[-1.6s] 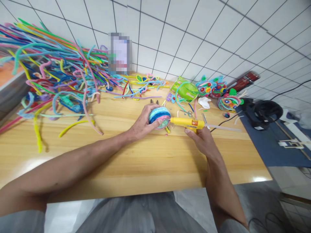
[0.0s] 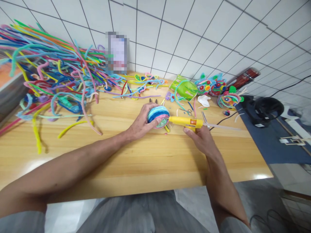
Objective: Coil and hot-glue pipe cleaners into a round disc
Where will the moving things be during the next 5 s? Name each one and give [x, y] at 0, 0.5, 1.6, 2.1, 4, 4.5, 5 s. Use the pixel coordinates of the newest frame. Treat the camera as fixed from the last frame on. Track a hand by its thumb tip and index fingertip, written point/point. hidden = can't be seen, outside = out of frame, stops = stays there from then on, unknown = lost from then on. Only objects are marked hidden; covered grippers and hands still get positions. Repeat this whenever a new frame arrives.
yellow hot glue gun: [190, 122] [189, 122] [187, 122] [189, 122] [189, 121] [230, 114] [224, 122]
right hand: [182, 128]/[185, 132] [182, 128]/[186, 132] [182, 128]/[186, 133] [182, 127]/[185, 131] [183, 127]/[185, 129] [226, 117]/[225, 117] [215, 126]/[215, 126]

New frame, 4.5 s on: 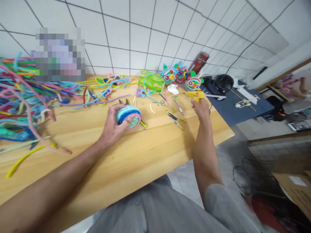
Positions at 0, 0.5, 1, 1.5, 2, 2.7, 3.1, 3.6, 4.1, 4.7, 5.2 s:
yellow hot glue gun: [197, 96] [193, 104] stops
left hand: [132, 118]/[125, 107] [130, 118]/[126, 107] [131, 118]/[126, 107] [135, 126]/[128, 108] [135, 128]/[126, 111] [131, 117]/[126, 105] [130, 118]/[127, 106] [129, 119]/[128, 106] stops
right hand: [192, 100]/[192, 100] [185, 109]/[186, 109] [131, 127]/[132, 106] [134, 129]/[136, 108] [134, 130]/[136, 109] [131, 127]/[136, 104] [131, 127]/[135, 104] [131, 127]/[135, 105] [130, 128]/[134, 106] stops

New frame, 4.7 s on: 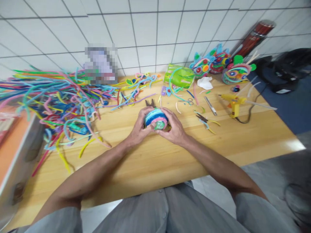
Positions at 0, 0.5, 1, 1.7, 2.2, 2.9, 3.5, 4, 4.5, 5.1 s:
left hand: [153, 125]/[151, 111] [153, 125]/[151, 111] [152, 124]/[151, 110] [152, 124]/[147, 108] [150, 125]/[147, 120] [147, 123]/[147, 117] [152, 124]/[150, 115] stops

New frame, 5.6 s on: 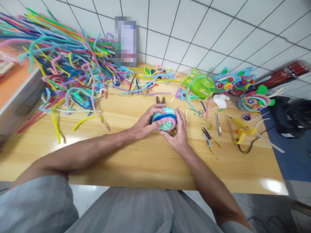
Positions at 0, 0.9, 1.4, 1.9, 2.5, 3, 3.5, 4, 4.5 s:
left hand: [161, 123]/[165, 113] [159, 112]/[158, 114] [157, 107]/[149, 117] [149, 93]/[142, 97] [143, 97]/[145, 99] [152, 113]/[150, 113] [149, 110]/[149, 109] [151, 119]/[154, 109] [157, 127]/[159, 107]
right hand: [160, 130]/[175, 109] [167, 131]/[183, 110] [168, 131]/[183, 109] [169, 129]/[181, 109] [162, 130]/[178, 108] [158, 131]/[176, 108] [160, 131]/[176, 109] [159, 126]/[173, 106] [158, 127]/[173, 106]

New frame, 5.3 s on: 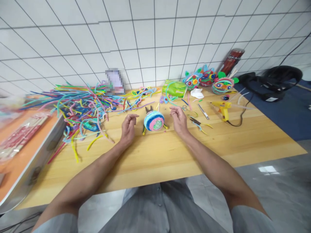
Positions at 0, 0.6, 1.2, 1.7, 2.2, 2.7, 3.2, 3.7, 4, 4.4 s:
left hand: [134, 114]/[138, 117] [137, 117]/[139, 117] [138, 116]/[142, 117] [140, 121]/[143, 120] [153, 130]/[145, 114] [152, 127]/[147, 111] [153, 129]/[147, 110] [150, 133]/[148, 114] [154, 138]/[148, 113] [150, 128]/[149, 109]
right hand: [172, 111]/[169, 109] [167, 115]/[165, 112] [167, 114]/[166, 112] [170, 114]/[167, 113] [166, 115]/[165, 114] [154, 127]/[158, 111] [160, 126]/[159, 113] [162, 127]/[162, 114] [162, 128]/[161, 113] [159, 127]/[162, 111]

